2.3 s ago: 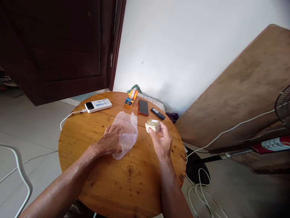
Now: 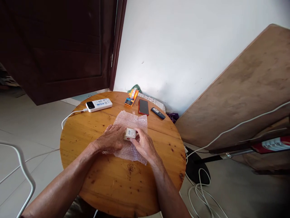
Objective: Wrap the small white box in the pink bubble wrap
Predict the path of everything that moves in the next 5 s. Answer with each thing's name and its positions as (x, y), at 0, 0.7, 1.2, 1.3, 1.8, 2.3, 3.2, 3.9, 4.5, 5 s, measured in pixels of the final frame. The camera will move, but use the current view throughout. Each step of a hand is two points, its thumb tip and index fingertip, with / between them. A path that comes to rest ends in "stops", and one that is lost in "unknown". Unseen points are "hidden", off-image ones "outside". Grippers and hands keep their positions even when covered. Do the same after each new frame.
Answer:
left hand: (119, 144)/(127, 131) (117, 142)/(126, 128) (118, 141)/(128, 129) (118, 141)/(128, 129) (120, 144)/(127, 134) (115, 146)/(120, 131) (114, 162)/(115, 155) (113, 158)/(116, 148) (110, 157)/(113, 146) (109, 161)/(116, 147)
right hand: (132, 139)/(131, 130) (133, 140)/(133, 128) (137, 141)/(135, 128) (138, 141)/(135, 129) (137, 141)/(133, 133) (136, 147)/(134, 134) (137, 149)/(133, 146) (140, 147)/(135, 146) (131, 159)/(131, 149) (131, 164)/(129, 157)

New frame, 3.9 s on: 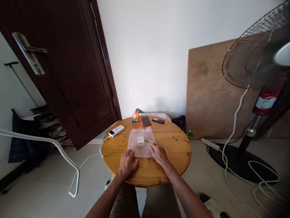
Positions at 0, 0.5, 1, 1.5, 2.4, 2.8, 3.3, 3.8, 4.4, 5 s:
left hand: (136, 160)/(136, 153) (134, 160)/(134, 152) (134, 161)/(135, 151) (135, 159)/(136, 150) (136, 151)/(139, 147) (135, 149)/(136, 148) (138, 143)/(137, 144) (140, 140)/(139, 138) (140, 141)/(139, 142) (140, 141)/(139, 142)
right hand: (151, 146)/(148, 148) (148, 155)/(145, 148) (148, 157)/(145, 153) (148, 154)/(147, 155) (151, 151)/(147, 149) (148, 146)/(146, 147) (147, 140)/(147, 141) (147, 138)/(147, 139) (147, 140)/(148, 143) (148, 140)/(148, 139)

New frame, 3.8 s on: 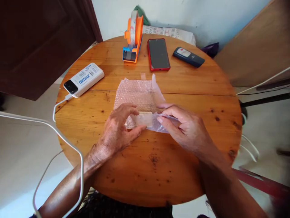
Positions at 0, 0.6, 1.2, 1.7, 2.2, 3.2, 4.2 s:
small white box: (144, 119) (144, 124) (147, 124) (145, 124) (145, 123) (144, 122) (152, 126)
pink bubble wrap sheet: (142, 107) (142, 110) (146, 110) (139, 107) (139, 109) (139, 108) (151, 113)
left hand: (143, 122)/(141, 116) (141, 121)/(138, 124) (140, 120)/(140, 122) (143, 119)/(142, 118) (125, 118)/(127, 111) (126, 124)/(125, 121) (142, 129)/(149, 121)
right hand: (163, 117)/(161, 119) (159, 120)/(161, 126) (162, 117)/(162, 114) (147, 131)/(144, 125) (147, 129)/(138, 123) (149, 128)/(137, 122) (173, 129)/(168, 115)

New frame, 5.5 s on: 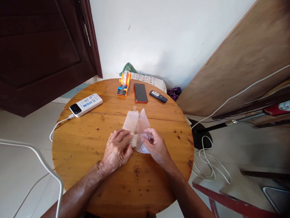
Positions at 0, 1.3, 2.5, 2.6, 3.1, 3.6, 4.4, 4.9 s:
small white box: (134, 141) (129, 140) (128, 137) (129, 137) (130, 144) (129, 147) stops
pink bubble wrap sheet: (137, 131) (130, 128) (129, 126) (130, 125) (130, 143) (129, 146) (129, 145) (130, 143)
left hand: (129, 143)/(134, 137) (128, 141)/(130, 137) (129, 142)/(135, 138) (128, 142)/(134, 137) (128, 141)/(126, 127) (126, 147)/(129, 139) (129, 138)/(128, 138) (130, 144)/(128, 123)
right hand: (142, 138)/(143, 133) (136, 141)/(134, 123) (128, 120)/(132, 120) (129, 121)/(132, 120) (137, 143)/(131, 144) (138, 150)/(129, 144) (131, 147)/(130, 136) (132, 133)/(132, 135)

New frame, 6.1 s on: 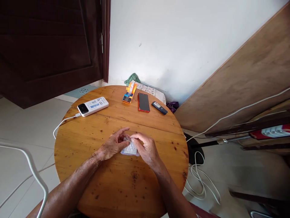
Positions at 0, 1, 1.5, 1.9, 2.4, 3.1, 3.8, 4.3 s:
small white box: (130, 148) (130, 146) (131, 145) (131, 142) (130, 142) (131, 144) stops
left hand: (132, 143)/(130, 129) (129, 139)/(130, 130) (130, 140)/(130, 130) (128, 136)/(126, 127) (125, 135)/(123, 128) (129, 142)/(129, 130) (131, 142)/(131, 132) (130, 142)/(131, 135)
right hand: (134, 138)/(129, 140) (137, 154)/(132, 149) (133, 149)/(130, 135) (132, 148)/(132, 133) (136, 149)/(140, 130) (135, 150)/(137, 134) (139, 140)/(134, 141) (137, 143)/(133, 145)

